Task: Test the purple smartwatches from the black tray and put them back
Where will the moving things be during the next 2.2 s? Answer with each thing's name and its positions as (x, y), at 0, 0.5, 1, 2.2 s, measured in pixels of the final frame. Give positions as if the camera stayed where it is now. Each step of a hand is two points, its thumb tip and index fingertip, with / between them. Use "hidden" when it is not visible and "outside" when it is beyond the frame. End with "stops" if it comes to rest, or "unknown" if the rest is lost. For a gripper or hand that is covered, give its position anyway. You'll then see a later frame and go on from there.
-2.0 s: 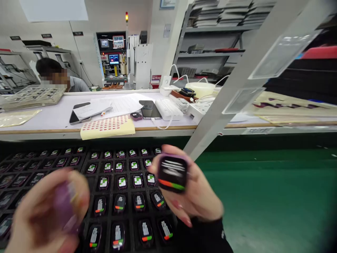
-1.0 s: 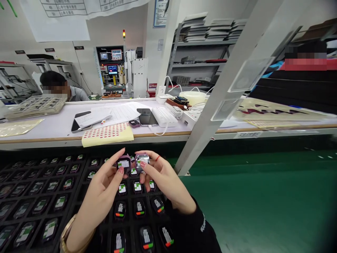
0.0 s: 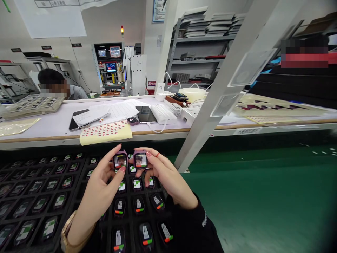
purple smartwatch: (141, 160) (139, 158) (140, 160) (158, 170)
right hand: (144, 150)/(133, 150) (136, 166)/(133, 150) (138, 159)/(133, 151) (155, 178)/(154, 162)

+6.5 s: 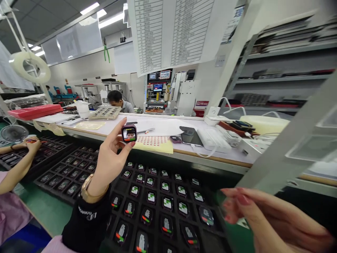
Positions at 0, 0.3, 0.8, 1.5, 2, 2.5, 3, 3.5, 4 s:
purple smartwatch: (129, 134) (162, 156) (176, 174) (175, 170) (176, 170) (172, 168) (183, 176) stops
clear plastic screen film: (222, 201) (200, 180) hidden hidden hidden (200, 174) hidden hidden hidden
left hand: (137, 142)/(126, 119) (164, 164)/(156, 139) (175, 182)/(176, 157) (176, 179)/(173, 155) (174, 179)/(173, 156) (171, 177)/(170, 154) (181, 185)/(181, 163) stops
right hand: (228, 189)/(233, 190) (210, 181)/(204, 177) (185, 175)/(173, 165) (184, 176)/(175, 164) (180, 178)/(175, 164) (208, 173)/(204, 162) (191, 175)/(189, 177) stops

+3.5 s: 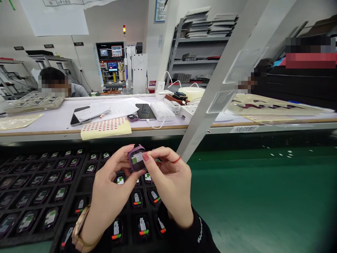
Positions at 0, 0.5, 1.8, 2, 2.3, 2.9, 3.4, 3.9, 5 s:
purple smartwatch: (137, 159) (136, 159) (139, 162) (133, 163) (93, 170) hidden hidden hidden (84, 183)
purple smartwatch: (103, 182) (103, 182) (103, 182) (103, 182) (103, 182) (103, 182) (103, 182) (103, 181) (119, 162)
purple smartwatch: (148, 177) (148, 177) (148, 177) (148, 177) (148, 177) (148, 177) (148, 177) (148, 177) (141, 168)
left hand: (140, 168)/(135, 146) (138, 168)/(135, 146) (132, 170)/(132, 147) (127, 171)/(122, 147) (96, 176)/(93, 163) (95, 175)/(98, 172) (101, 176)/(104, 175) (102, 173)/(104, 177) (126, 168)/(121, 149)
right hand: (144, 155)/(144, 158) (144, 155)/(144, 159) (138, 164)/(128, 154) (145, 157)/(133, 150) (167, 153)/(153, 152) (150, 170)/(150, 175) (158, 160)/(160, 164) (149, 168)/(153, 175) (137, 168)/(135, 164)

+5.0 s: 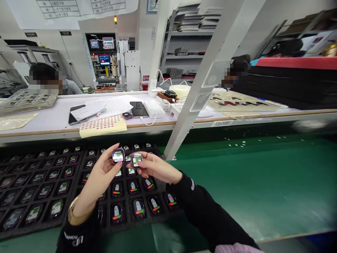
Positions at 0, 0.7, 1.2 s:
purple smartwatch: (118, 156) (121, 147) (122, 147)
purple smartwatch: (137, 160) (139, 145) (139, 145)
left hand: (124, 160)/(119, 144) (122, 149)/(120, 136) (119, 147)/(120, 137)
right hand: (134, 160)/(131, 157) (134, 144)/(131, 139) (135, 144)/(131, 138)

